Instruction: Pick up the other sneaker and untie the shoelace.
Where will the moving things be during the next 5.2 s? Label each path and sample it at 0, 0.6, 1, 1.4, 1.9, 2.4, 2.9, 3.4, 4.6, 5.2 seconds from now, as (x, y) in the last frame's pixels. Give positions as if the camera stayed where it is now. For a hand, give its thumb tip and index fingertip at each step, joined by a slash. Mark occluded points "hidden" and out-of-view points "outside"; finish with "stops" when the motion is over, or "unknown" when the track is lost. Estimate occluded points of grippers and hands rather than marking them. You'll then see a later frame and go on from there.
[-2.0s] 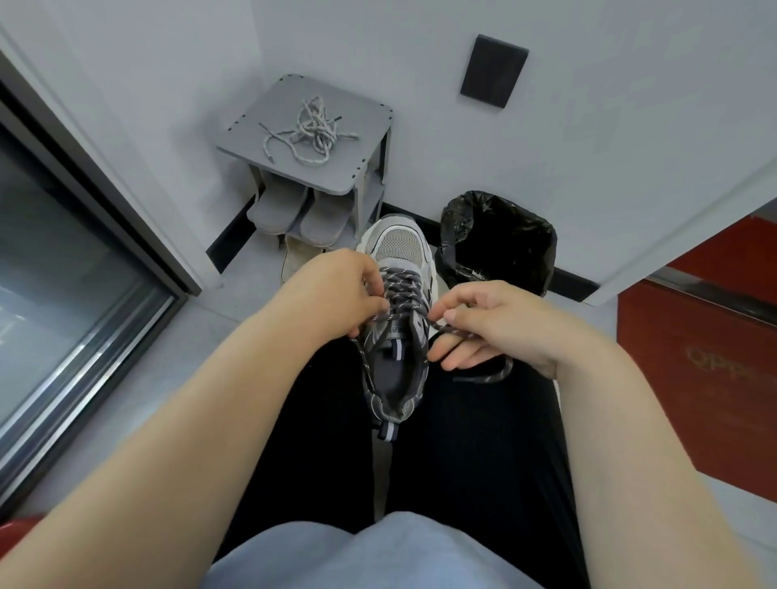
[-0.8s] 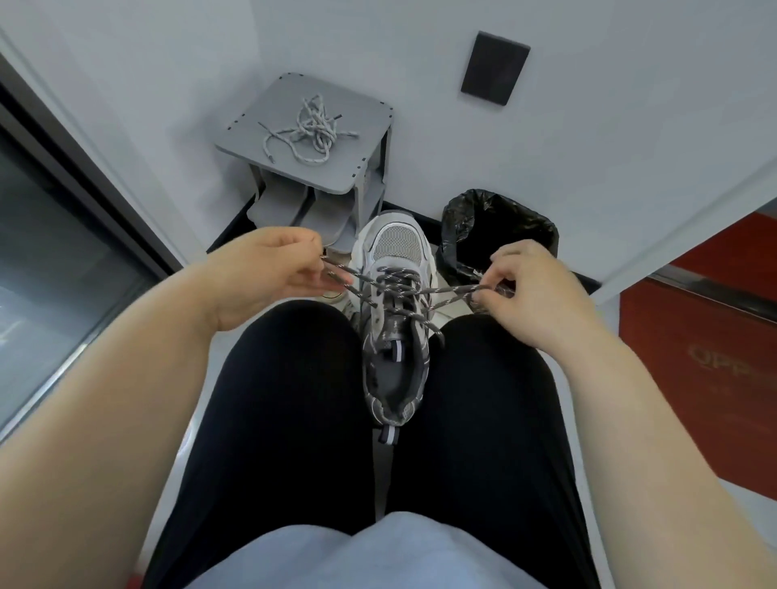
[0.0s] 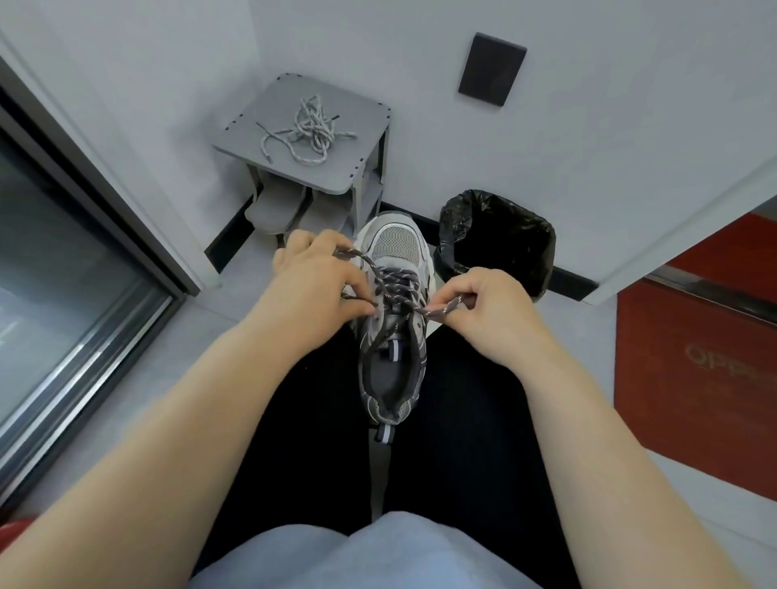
gray and white sneaker: (393, 322) (393, 321) (392, 320) (391, 342) (396, 362) stops
dark patterned shoelace: (397, 289) (399, 287) (394, 290) (399, 307) (409, 331) (401, 325) (401, 328) (398, 327) (394, 316) (395, 313)
left hand: (381, 305)/(375, 292) (371, 303)/(375, 286) (386, 309)/(377, 281) (371, 325)/(380, 300) (395, 348)/(387, 327) (389, 326)/(380, 325) (377, 326)/(382, 314) (376, 328)/(366, 330) (352, 297)/(355, 302) (291, 247)/(313, 253)
right hand: (424, 310)/(423, 316) (449, 321)/(458, 322) (387, 322)/(415, 304) (420, 345)/(433, 357) (461, 294)/(445, 309) (409, 325)/(405, 330) (406, 337)/(415, 329) (423, 328)/(425, 334) (430, 309)/(433, 339) (424, 310)/(426, 318)

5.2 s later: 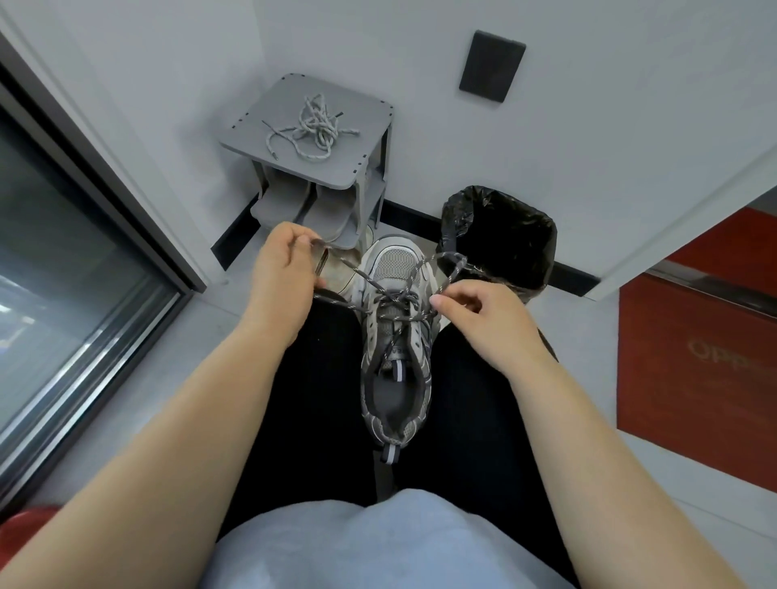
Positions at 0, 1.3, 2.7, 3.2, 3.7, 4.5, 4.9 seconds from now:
left hand: (298, 235)/(319, 240) (320, 250)/(329, 255) (383, 287)/(377, 293) (386, 280)/(388, 282) (377, 292)/(366, 289) (355, 262)/(340, 245) (362, 285)/(356, 288)
right hand: (426, 296)/(429, 304) (463, 283)/(458, 291) (418, 292)/(414, 300) (419, 279)/(417, 289) (412, 309)/(411, 306) (443, 269)/(439, 276) (417, 316)/(416, 284)

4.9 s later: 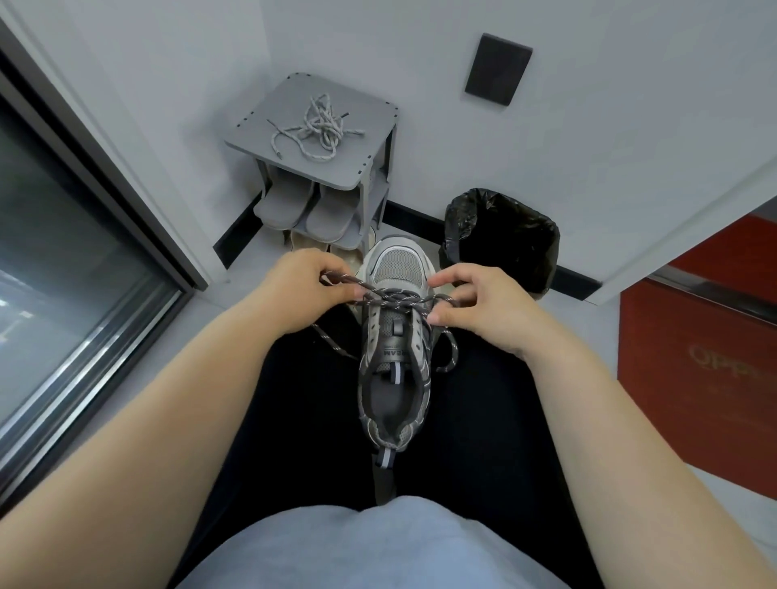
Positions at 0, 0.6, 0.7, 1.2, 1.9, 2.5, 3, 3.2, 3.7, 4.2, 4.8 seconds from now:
gray and white sneaker: (396, 345) (396, 345) (396, 345) (396, 345) (396, 345) (393, 352) (389, 353) (390, 354) (386, 360) (389, 367) (393, 361)
dark patterned shoelace: (398, 298) (391, 295) (390, 298) (391, 302) (411, 306) (399, 309) (406, 318) (400, 315) (390, 316) (395, 321) (405, 293)
left hand: (368, 288)/(361, 290) (344, 265)/(326, 256) (359, 299)/(354, 286) (314, 289)/(301, 255) (337, 265)/(348, 271) (363, 283)/(357, 295) (360, 312)/(365, 299) (353, 306)/(365, 297) (347, 303)/(356, 301) (359, 315)/(351, 328) (392, 307)/(391, 299)
right hand: (423, 319)/(422, 287) (422, 293)/(437, 266) (414, 304)/(420, 274) (471, 267)/(483, 236) (534, 262)/(522, 263) (440, 295)/(436, 301) (489, 276)/(444, 295) (447, 291)/(430, 289) (413, 306)/(417, 313) (424, 292)/(411, 298) (419, 272)/(414, 278)

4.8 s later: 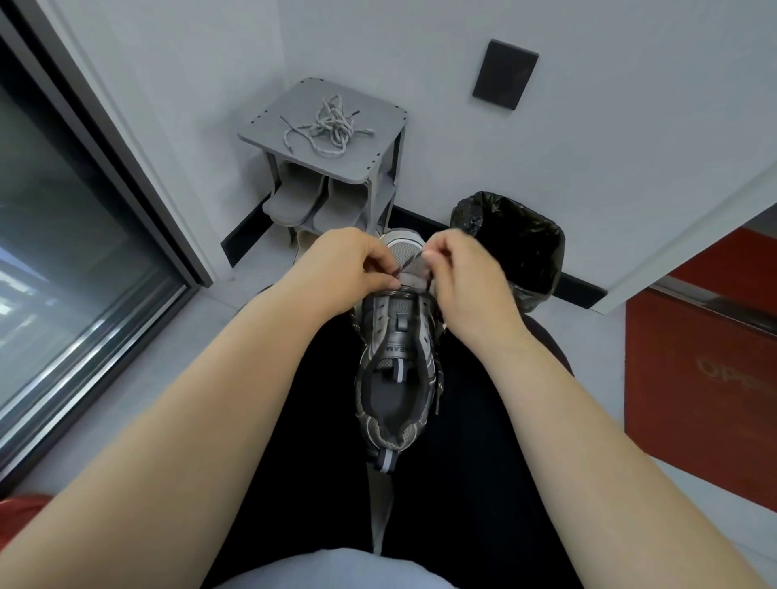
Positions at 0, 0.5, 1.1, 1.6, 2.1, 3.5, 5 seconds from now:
dark patterned shoelace: (413, 270) (415, 239) (421, 202) (465, 236) (437, 229) (496, 207) (471, 229)
left hand: (399, 284)/(398, 277) (402, 225)/(413, 212) (378, 211)/(384, 210) (407, 278)/(408, 275) (405, 226)/(412, 217) (445, 289)/(448, 288) (435, 271)/(440, 272)
right hand: (428, 247)/(422, 253) (379, 282)/(388, 286) (417, 239)/(431, 210) (467, 208)/(467, 205) (391, 259)/(386, 251) (490, 188)/(475, 211) (435, 245)/(427, 234)

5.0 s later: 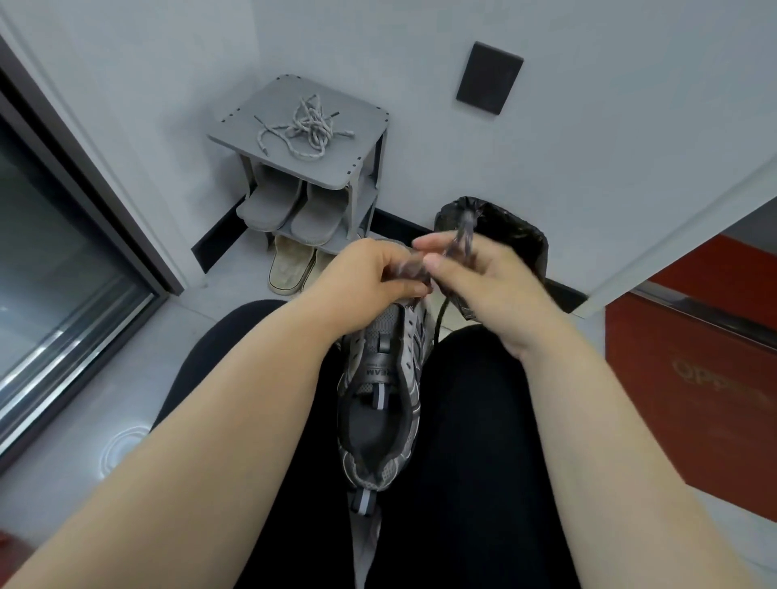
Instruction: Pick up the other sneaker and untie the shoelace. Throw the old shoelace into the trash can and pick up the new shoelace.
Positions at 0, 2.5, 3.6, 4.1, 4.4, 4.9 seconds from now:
dark patterned shoelace: (459, 247) (520, 217) hidden (495, 281) hidden hidden
left hand: (420, 289)/(425, 291) (392, 344)/(381, 332) (376, 244)/(378, 243) (389, 249)/(387, 247) (377, 246)/(372, 245) (314, 205)/(322, 211)
right hand: (420, 263)/(412, 251) (524, 219)/(529, 216) (498, 311)/(503, 323) (500, 283)/(500, 288) (433, 197)/(430, 201) (304, 161)/(308, 163)

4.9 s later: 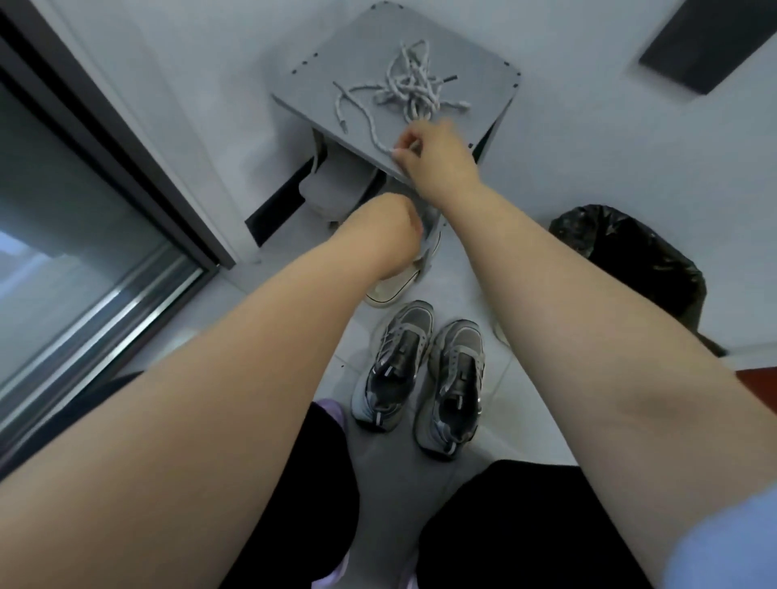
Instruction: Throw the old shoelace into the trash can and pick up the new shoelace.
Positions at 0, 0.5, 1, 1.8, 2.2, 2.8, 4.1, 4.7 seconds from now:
light gray shoelace: (401, 92) (414, 125) (442, 181) (425, 228) (390, 322) (390, 339) (383, 330) (392, 327)
light gray shoelace: (418, 87) (434, 122) (463, 195) (469, 282) (467, 276) (467, 281) (525, 191) (449, 142)
left hand: (403, 223)/(410, 228) (392, 152)/(418, 184) (422, 134)/(454, 175) (393, 137)/(416, 152) (403, 196)/(421, 212) (401, 231)/(407, 238) (417, 184)/(411, 195) unknown
right hand: (396, 145)/(399, 146) (482, 186)/(472, 191) (460, 236)/(460, 230) (455, 343)/(443, 353) (456, 291)/(458, 279) (460, 283)/(460, 286) (509, 188)/(519, 207) unknown

